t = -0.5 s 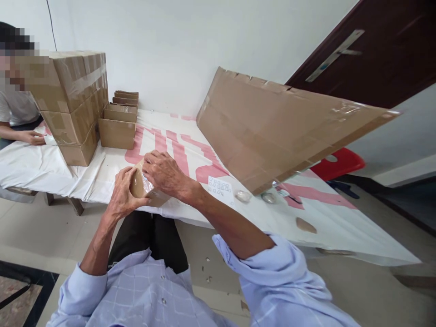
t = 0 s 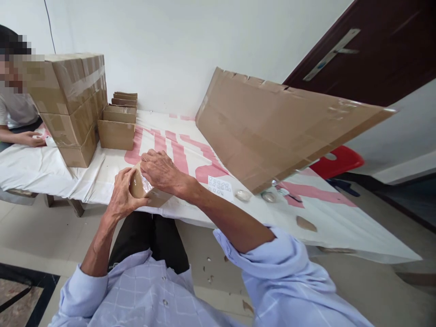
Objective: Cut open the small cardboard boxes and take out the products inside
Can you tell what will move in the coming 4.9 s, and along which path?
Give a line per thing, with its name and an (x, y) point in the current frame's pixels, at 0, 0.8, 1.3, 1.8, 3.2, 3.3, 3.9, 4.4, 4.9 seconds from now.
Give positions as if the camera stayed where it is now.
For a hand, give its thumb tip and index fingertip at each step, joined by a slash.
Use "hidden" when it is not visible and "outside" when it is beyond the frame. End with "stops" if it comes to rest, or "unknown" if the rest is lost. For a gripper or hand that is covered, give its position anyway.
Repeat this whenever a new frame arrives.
small cardboard box: (147, 188) (149, 188) (147, 186) (144, 178) (142, 175) (142, 175) (139, 177) (136, 176) (137, 180)
strip of clear tape: (145, 181) (146, 181) (141, 176) (181, 173) hidden hidden hidden hidden hidden
left hand: (148, 200)/(139, 170) (148, 200)/(138, 169) (146, 194)/(136, 168) (130, 189)/(122, 165) (133, 194)/(127, 168) (134, 194)/(126, 169) (129, 199)/(120, 168) (126, 198)/(119, 172) (127, 202)/(118, 178)
right hand: (144, 170)/(142, 174) (144, 168)/(139, 169) (140, 167)/(136, 170) (183, 168)/(178, 172) (234, 186)/(228, 187) (233, 186)/(228, 187) (244, 183)/(235, 181) (221, 201)/(217, 198) (210, 195)/(205, 192)

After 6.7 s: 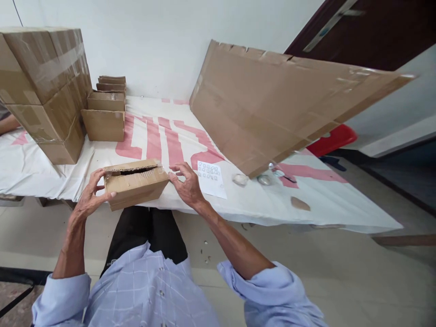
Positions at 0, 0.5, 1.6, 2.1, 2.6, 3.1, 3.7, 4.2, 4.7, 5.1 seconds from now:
green utility knife: (182, 180) (177, 180) (170, 157) (183, 172) (178, 159) (186, 159) (178, 174) (183, 175) stops
left hand: (114, 192)/(110, 172) (117, 187)/(112, 177) (115, 185)/(113, 173) (117, 186)/(114, 175) (116, 185)/(115, 173) (122, 186)/(119, 173) (120, 188)/(116, 164) (121, 188)/(116, 162) (121, 187)/(116, 162) (121, 186)/(114, 159)
right hand: (169, 173)/(165, 169) (181, 185)/(181, 186) (169, 154)/(180, 157) (184, 169)/(183, 173) (175, 158)/(182, 161) (182, 157)/(187, 162) (179, 175)/(181, 176) (160, 150)/(159, 148) (158, 142)/(165, 149) (155, 139)/(162, 144)

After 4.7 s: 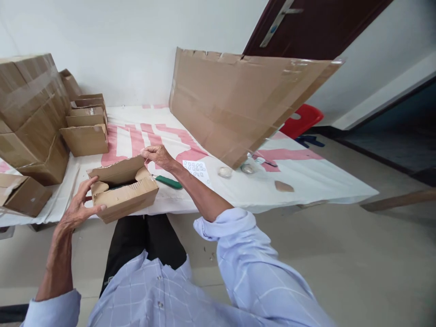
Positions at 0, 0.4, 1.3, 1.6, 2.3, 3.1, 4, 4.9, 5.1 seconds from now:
strip of clear tape: hidden hidden (140, 161) (141, 159) (144, 149) (150, 151) (143, 162) (141, 154) (153, 142)
left hand: (106, 204)/(100, 178) (106, 202)/(97, 176) (125, 168)/(127, 173) (126, 167)/(127, 173) (126, 167)/(127, 173) (125, 166)/(126, 171) (126, 168)/(127, 174) (125, 162)/(125, 167) (127, 166)/(127, 171)
right hand: (136, 154)/(145, 159) (133, 151)/(141, 154) (136, 157)/(142, 157) (137, 155)/(142, 157) (142, 133)/(147, 144) (141, 148)/(148, 153) (137, 155)/(141, 164) (132, 141)/(141, 150) (144, 129)/(151, 141)

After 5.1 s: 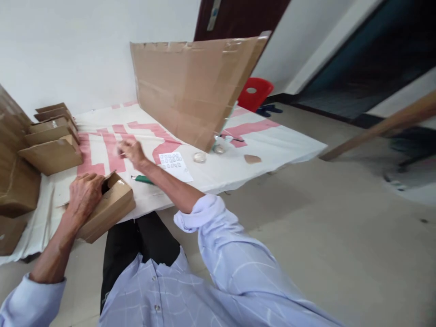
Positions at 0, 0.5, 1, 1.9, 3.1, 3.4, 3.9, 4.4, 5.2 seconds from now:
small cardboard box: (106, 207) (103, 206) (103, 203) (104, 203) (104, 203) (104, 204) (103, 204) (104, 204) (96, 203)
strip of clear tape: (120, 150) (187, 139) hidden hidden hidden hidden hidden (202, 151) (179, 165)
left hand: (99, 180)/(101, 185) (99, 178)/(102, 181) (102, 176)/(103, 180) (102, 175)/(102, 176) (102, 175)/(102, 176) (101, 176)/(103, 176) (100, 176)/(102, 175) (101, 175)/(102, 173) (142, 184)/(137, 179)
right hand: (107, 139)/(118, 149) (182, 135)/(183, 144) (202, 151)/(201, 156) (199, 155)/(196, 158) (198, 156)/(198, 149) (196, 157)/(198, 148) (198, 152)/(195, 147) (201, 144)/(199, 149) (180, 156)/(176, 157)

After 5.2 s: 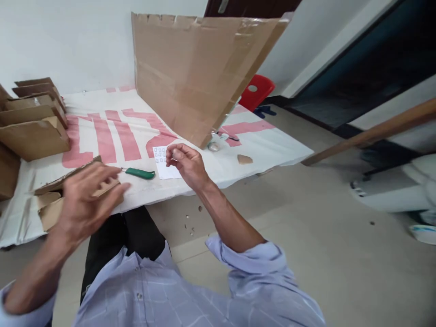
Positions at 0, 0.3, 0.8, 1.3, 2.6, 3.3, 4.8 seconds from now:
small cardboard box: (65, 198) (65, 198) (65, 198) (65, 198) (65, 198) (82, 207) hidden
strip of clear tape: (170, 161) (149, 178) (146, 191) (154, 194) hidden hidden hidden
left hand: (127, 181)/(122, 173) (160, 184)/(152, 186) (154, 189)/(147, 195) (158, 193)/(153, 199) (152, 216)/(156, 217) (35, 215)/(39, 209) unknown
right hand: (172, 150)/(168, 152) (147, 176)/(146, 175) (157, 184)/(146, 190) (160, 184)/(158, 187) (188, 150)/(186, 156) (189, 152)/(191, 148) (116, 119)/(118, 127)

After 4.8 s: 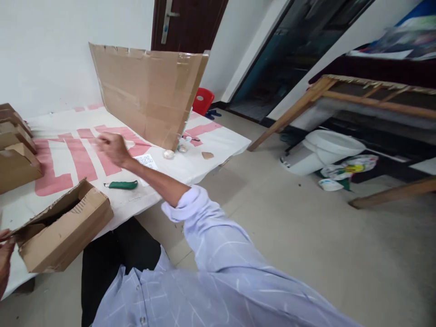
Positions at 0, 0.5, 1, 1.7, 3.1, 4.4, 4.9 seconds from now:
small cardboard box: hidden hidden (69, 220) (73, 233) (57, 240) stops
colorful product packet: hidden hidden hidden (69, 240) (43, 215) (45, 182) (38, 171)
right hand: (95, 140)/(97, 147) (172, 153)/(171, 156) (168, 157)/(168, 162) (86, 240)/(92, 244) (35, 201)/(49, 201) (58, 177)/(69, 177) (52, 161)/(63, 163)

